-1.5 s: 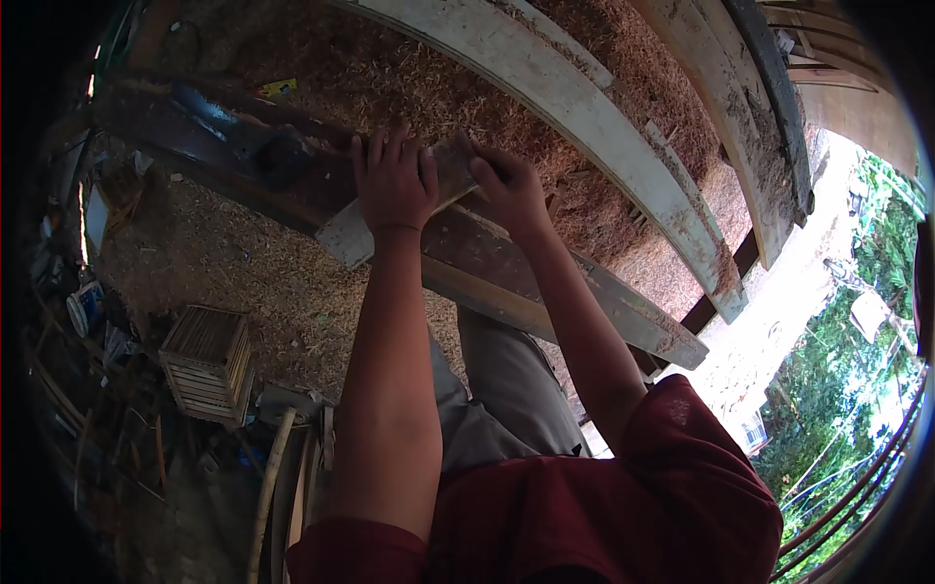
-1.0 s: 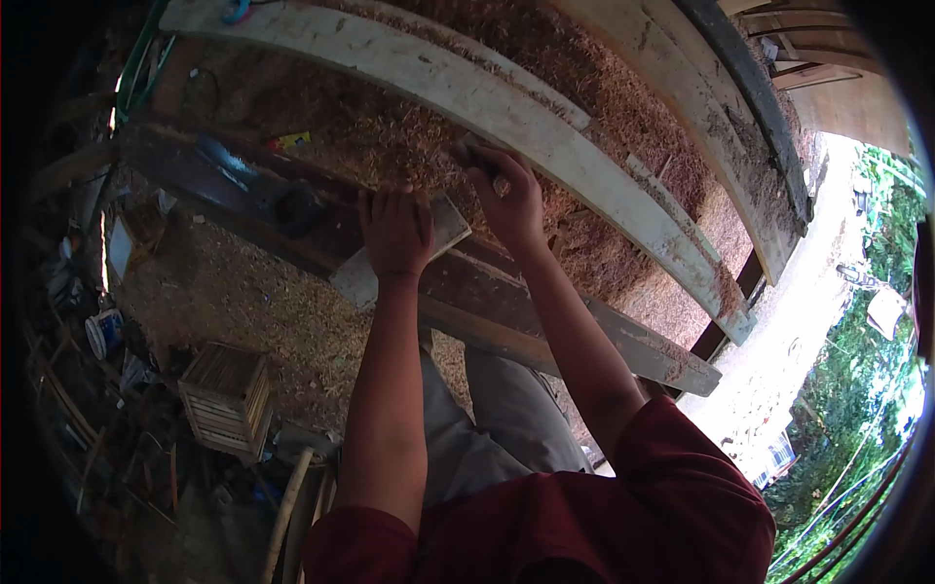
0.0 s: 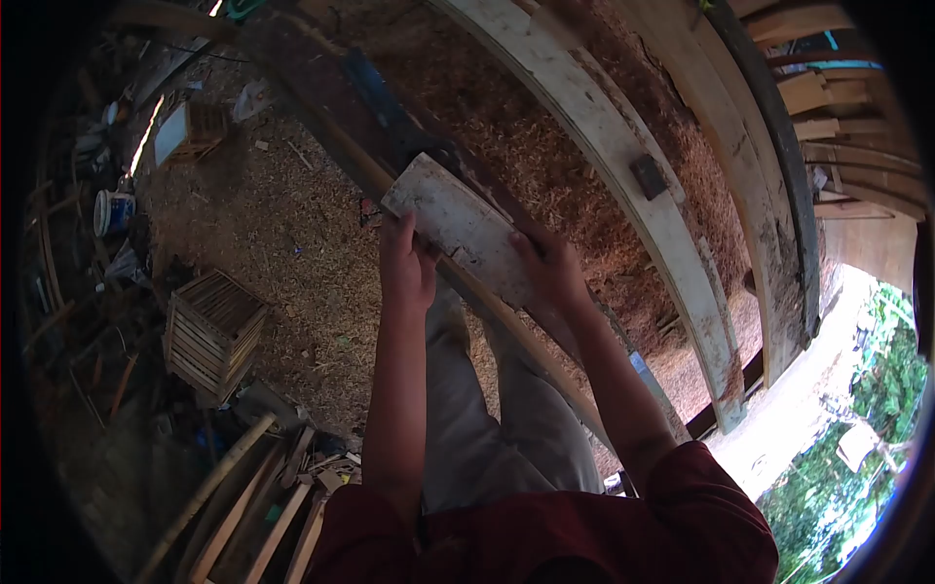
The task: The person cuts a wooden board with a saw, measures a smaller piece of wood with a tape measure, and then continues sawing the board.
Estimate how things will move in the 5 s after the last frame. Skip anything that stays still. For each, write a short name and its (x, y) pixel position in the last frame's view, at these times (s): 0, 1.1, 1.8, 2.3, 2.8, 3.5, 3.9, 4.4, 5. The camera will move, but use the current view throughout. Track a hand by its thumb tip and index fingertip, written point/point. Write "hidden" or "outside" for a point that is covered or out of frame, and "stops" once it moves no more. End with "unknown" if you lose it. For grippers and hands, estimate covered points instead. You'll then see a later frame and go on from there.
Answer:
short whitish wooden board: (460, 229) (284, 125) (309, 19) (234, 16) hidden hidden hidden hidden hidden
left hand: (406, 211)/(407, 193) (262, 138)/(263, 128) (275, 13)/(277, 32) (214, 23)/(228, 18) unknown
right hand: (513, 239)/(515, 234) (363, 101)/(370, 94) outside outside unknown

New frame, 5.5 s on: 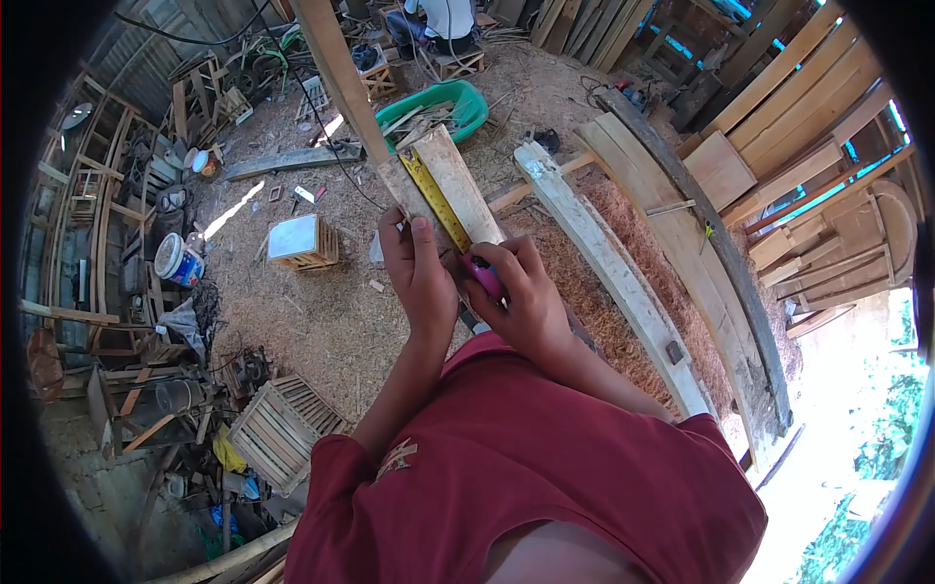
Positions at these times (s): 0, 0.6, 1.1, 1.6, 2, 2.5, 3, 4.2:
short whitish wooden board: (446, 204) (461, 203) (474, 208) (475, 210) (476, 213) (473, 217) (451, 236) (513, 251)
pink and blue tape measure: (485, 274) (497, 273) (508, 281) (507, 281) (509, 282) (506, 277) (544, 263) (591, 228)
left hand: (412, 220)/(411, 201) (429, 219)/(425, 199) (446, 221)/(444, 203) (444, 224)/(443, 205) (451, 224)/(447, 200) (446, 223)/(443, 202) (415, 236)/(413, 226) (497, 248)/(498, 233)
right hand: (471, 291)/(478, 249) (481, 288)/(492, 248) (494, 287)/(498, 249) (490, 292)/(497, 253) (490, 287)/(499, 257) (491, 279)/(497, 254) (530, 256)/(536, 242) (576, 217)/(576, 211)

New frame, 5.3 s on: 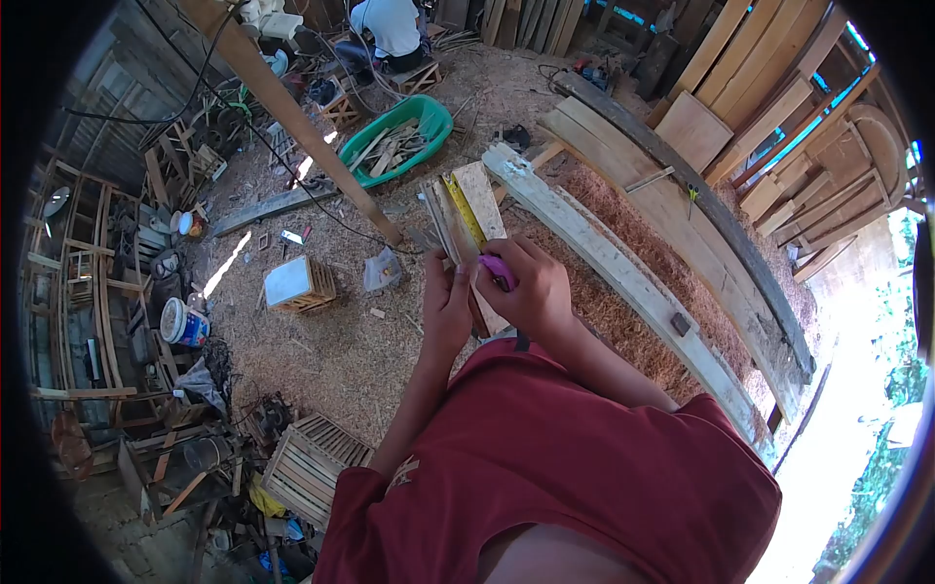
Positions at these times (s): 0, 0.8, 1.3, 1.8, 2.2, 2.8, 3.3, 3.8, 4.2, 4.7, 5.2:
short whitish wooden board: (472, 241) (485, 252) (489, 272) (491, 273) (494, 283) (505, 264) (528, 255) (542, 256) (524, 269) (502, 286) (519, 281)
pink and blue tape measure: (497, 270) (493, 290) (494, 313) (495, 314) (543, 247) (559, 250) (564, 215) stops
hand saw with dark handle: (565, 314) (565, 314) (565, 314) (565, 314) (565, 314) (565, 314) (565, 314) (596, 240) (593, 250) (555, 256) (585, 240)
left hand: (460, 265)/(455, 247) (457, 274)/(457, 253) (459, 279)/(469, 267) (461, 279)/(471, 266) (467, 281)/(476, 274) (490, 255)/(497, 257) (519, 247)/(512, 250) (534, 255)/(528, 253) (515, 271)/(506, 266) (497, 295)/(495, 294) (517, 287)/(512, 297)
right hand: (483, 271)/(490, 252) (482, 308)/(503, 270) (482, 334)/(499, 291) (485, 332)/(501, 292) (534, 250)/(564, 217) (555, 251)/(567, 240) (564, 214)/(573, 209) (588, 318)/(589, 310) (564, 348)/(572, 336) (574, 355)/(576, 341) (604, 325)/(609, 325)

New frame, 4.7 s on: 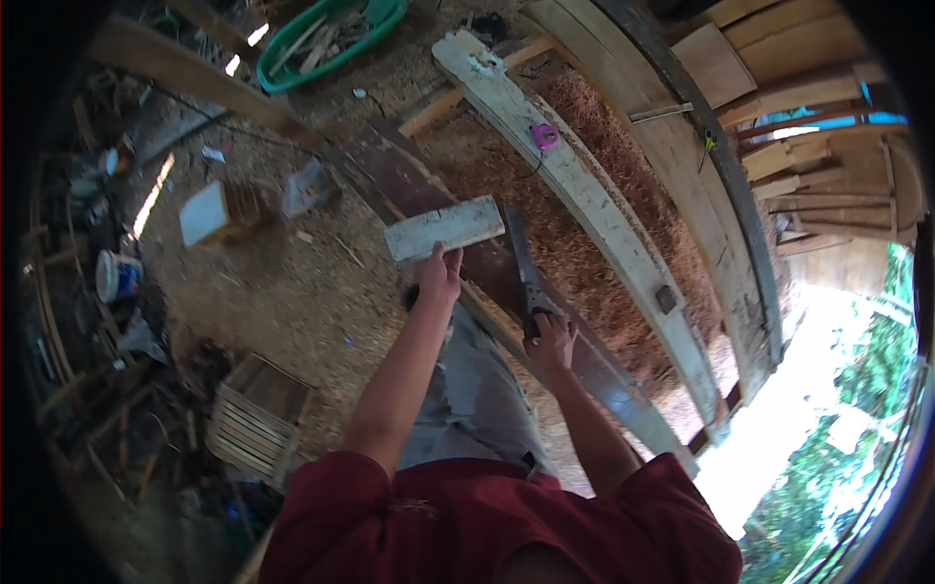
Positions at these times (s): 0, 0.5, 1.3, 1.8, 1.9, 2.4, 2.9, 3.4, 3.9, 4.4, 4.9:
short whitish wooden board: (444, 229) (467, 228) (480, 217) (483, 213) (485, 212) (490, 211) (497, 214) (497, 212) (501, 209) stops
hand saw with dark handle: (529, 277) (594, 251) (592, 199) (552, 191) (549, 191) (535, 189) (524, 198) (521, 200) (522, 210) (512, 208) (504, 205)
left hand: (437, 243)/(435, 239) (464, 239)/(457, 249) (475, 246)/(446, 208) (487, 231)/(454, 208) (483, 221)/(454, 206) (470, 208)/(459, 204) (467, 197)/(461, 199) (458, 199)/(433, 186) (451, 191)/(424, 182) (455, 195)/(425, 180) (456, 197)/(425, 182)
right hand: (533, 336)/(538, 319) (579, 309)/(586, 308) (582, 272)/(583, 272) (563, 269)/(569, 251) (565, 264)/(568, 248) (562, 246)/(558, 250) (552, 246)/(558, 251) (548, 246)/(557, 250) (542, 236)/(541, 213) (538, 240)/(533, 219) (522, 232)/(522, 213)

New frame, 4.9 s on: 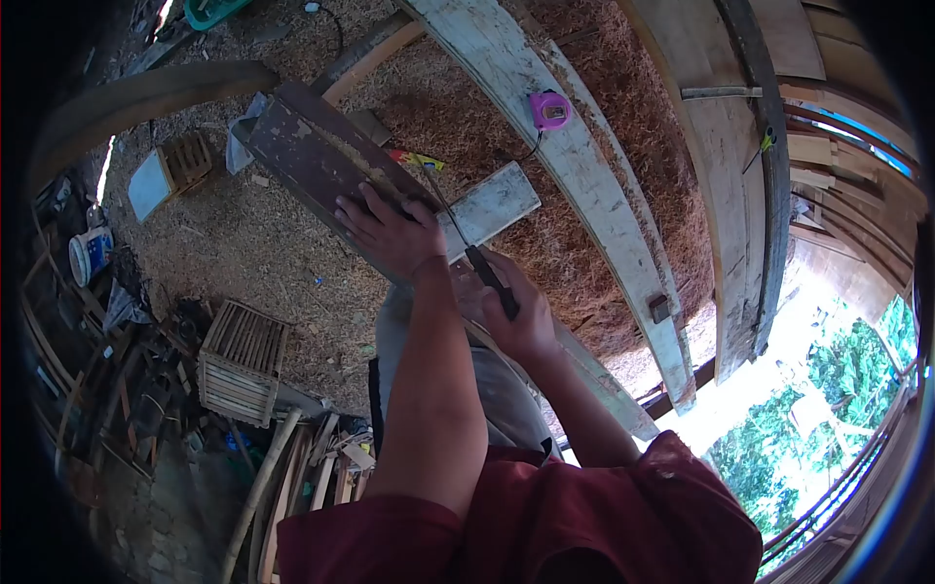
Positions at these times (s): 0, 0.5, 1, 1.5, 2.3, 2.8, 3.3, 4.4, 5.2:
hand saw with dark handle: (467, 245) (494, 287) (467, 241) (492, 282) (480, 261) (489, 273) (488, 274) (467, 238) (477, 256)
right hand: (488, 293)/(493, 257) (522, 343)/(525, 305) (499, 302)/(500, 263) (522, 345)/(524, 309) (512, 325)/(516, 290) (515, 335)/(518, 298) (516, 337)/(522, 302) (489, 295)/(497, 261) (505, 311)/(507, 276)

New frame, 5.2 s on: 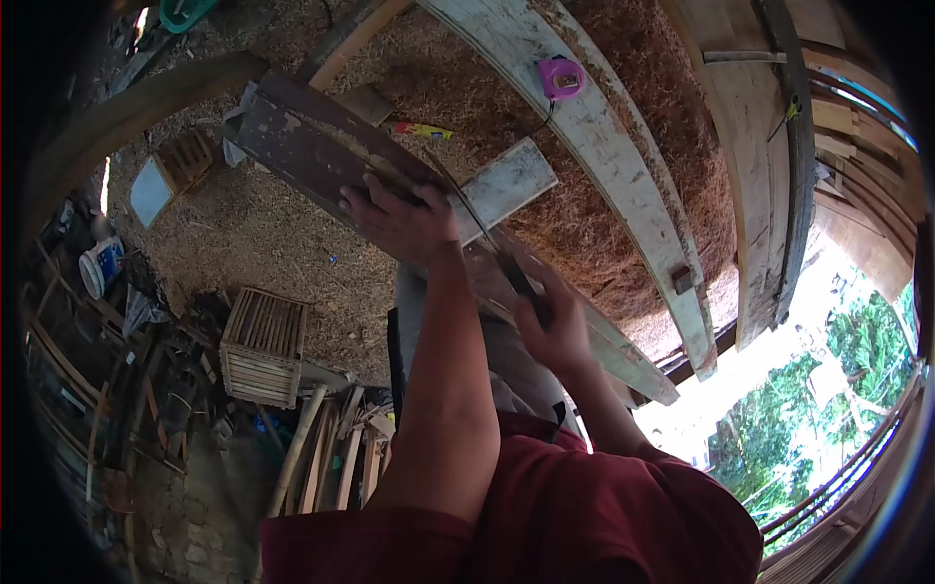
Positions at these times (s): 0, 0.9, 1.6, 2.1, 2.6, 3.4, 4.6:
hand saw with dark handle: (489, 242) (501, 260) (506, 266) (489, 234) (512, 279) (501, 258) (485, 239)
right hand: (522, 301)/(522, 262) (532, 327)/(537, 293) (535, 331)/(540, 298) (520, 302)/(524, 268) (542, 343)/(545, 309) (534, 305)/(537, 280) (505, 272)/(513, 284)

